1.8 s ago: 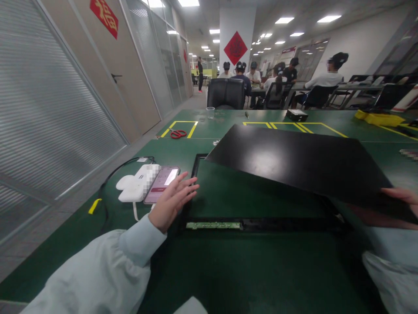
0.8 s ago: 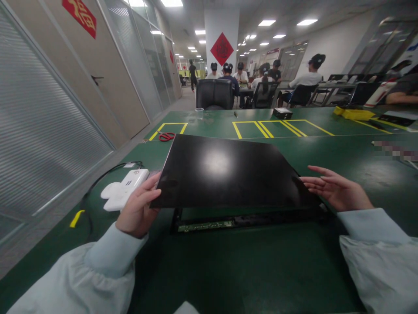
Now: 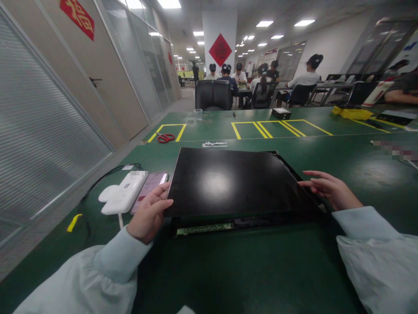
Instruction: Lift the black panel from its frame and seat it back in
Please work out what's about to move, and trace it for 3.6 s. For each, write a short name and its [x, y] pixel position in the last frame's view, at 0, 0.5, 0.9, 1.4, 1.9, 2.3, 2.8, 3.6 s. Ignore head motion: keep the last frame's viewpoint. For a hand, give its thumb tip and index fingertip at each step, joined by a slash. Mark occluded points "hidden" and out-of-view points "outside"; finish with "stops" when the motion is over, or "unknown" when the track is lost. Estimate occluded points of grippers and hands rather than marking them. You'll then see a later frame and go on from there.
left hand: [179, 200]/[178, 183] [180, 200]/[182, 185] [187, 203]/[189, 185] [187, 203]/[188, 184] [189, 204]/[192, 189] [189, 204]/[191, 189] [188, 204]/[191, 191] [190, 207]/[191, 192]
right hand: [308, 179]/[304, 174] [309, 179]/[306, 175] [306, 181]/[305, 178] [302, 183]/[301, 183] stops

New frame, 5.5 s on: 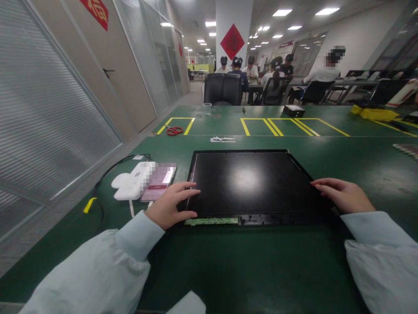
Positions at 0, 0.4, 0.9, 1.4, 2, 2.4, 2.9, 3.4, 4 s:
left hand: [196, 213]/[200, 194] [194, 213]/[200, 197] [194, 199]/[197, 187] [187, 198]/[195, 182] [191, 195]/[187, 177] [189, 198]/[187, 177] [194, 188]/[191, 176] [198, 197]/[194, 182] [196, 197]/[194, 177]

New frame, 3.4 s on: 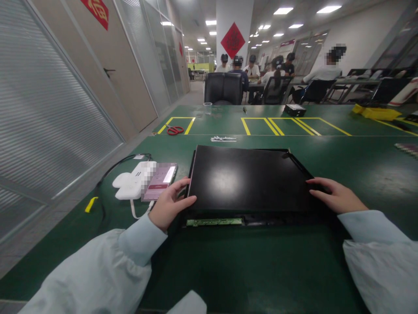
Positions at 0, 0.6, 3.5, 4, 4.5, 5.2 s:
flat black panel: [249, 179] [248, 175] [345, 163] [345, 162] [333, 155] [314, 144]
left hand: [198, 197]/[194, 182] [196, 197]/[194, 177] [207, 241]/[217, 205] [206, 241]/[217, 205] [207, 242]/[217, 206] [203, 220]/[210, 189]
right hand: [310, 189]/[305, 183] [310, 183]/[309, 178] [375, 169]/[360, 169] [357, 176]/[366, 174] unknown

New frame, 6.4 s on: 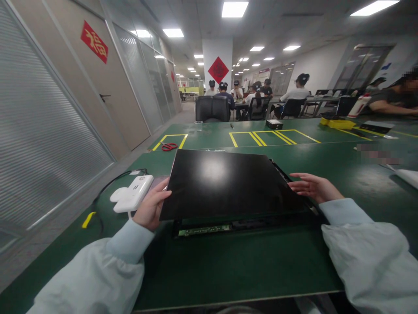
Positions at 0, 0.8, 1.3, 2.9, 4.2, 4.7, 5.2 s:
flat black panel: [227, 183] [235, 189] [237, 189] [239, 188] stops
left hand: [175, 191]/[178, 176] [190, 198]/[191, 183] [190, 197]/[189, 184] [189, 198]/[187, 186] [192, 200]/[191, 195] [190, 206]/[189, 189] [188, 206]/[190, 195]
right hand: [297, 177]/[291, 176] [299, 176]/[295, 177] [299, 180]/[295, 180] stops

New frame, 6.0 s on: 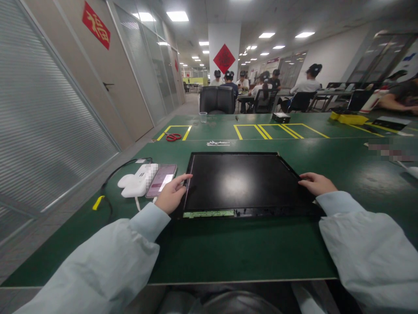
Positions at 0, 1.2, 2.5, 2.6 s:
left hand: [187, 188]/[192, 177] [185, 184]/[179, 168] [192, 185]/[190, 173] [192, 185]/[191, 171]

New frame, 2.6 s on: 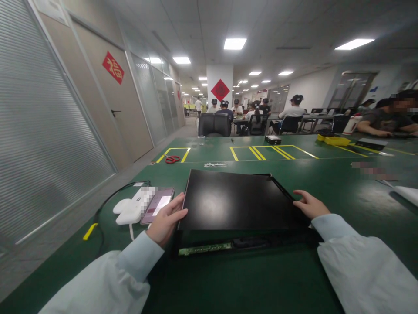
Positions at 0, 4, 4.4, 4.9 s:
left hand: [189, 211]/[188, 195] [199, 267]/[206, 225] [200, 268]/[206, 226] [202, 249]/[205, 219]

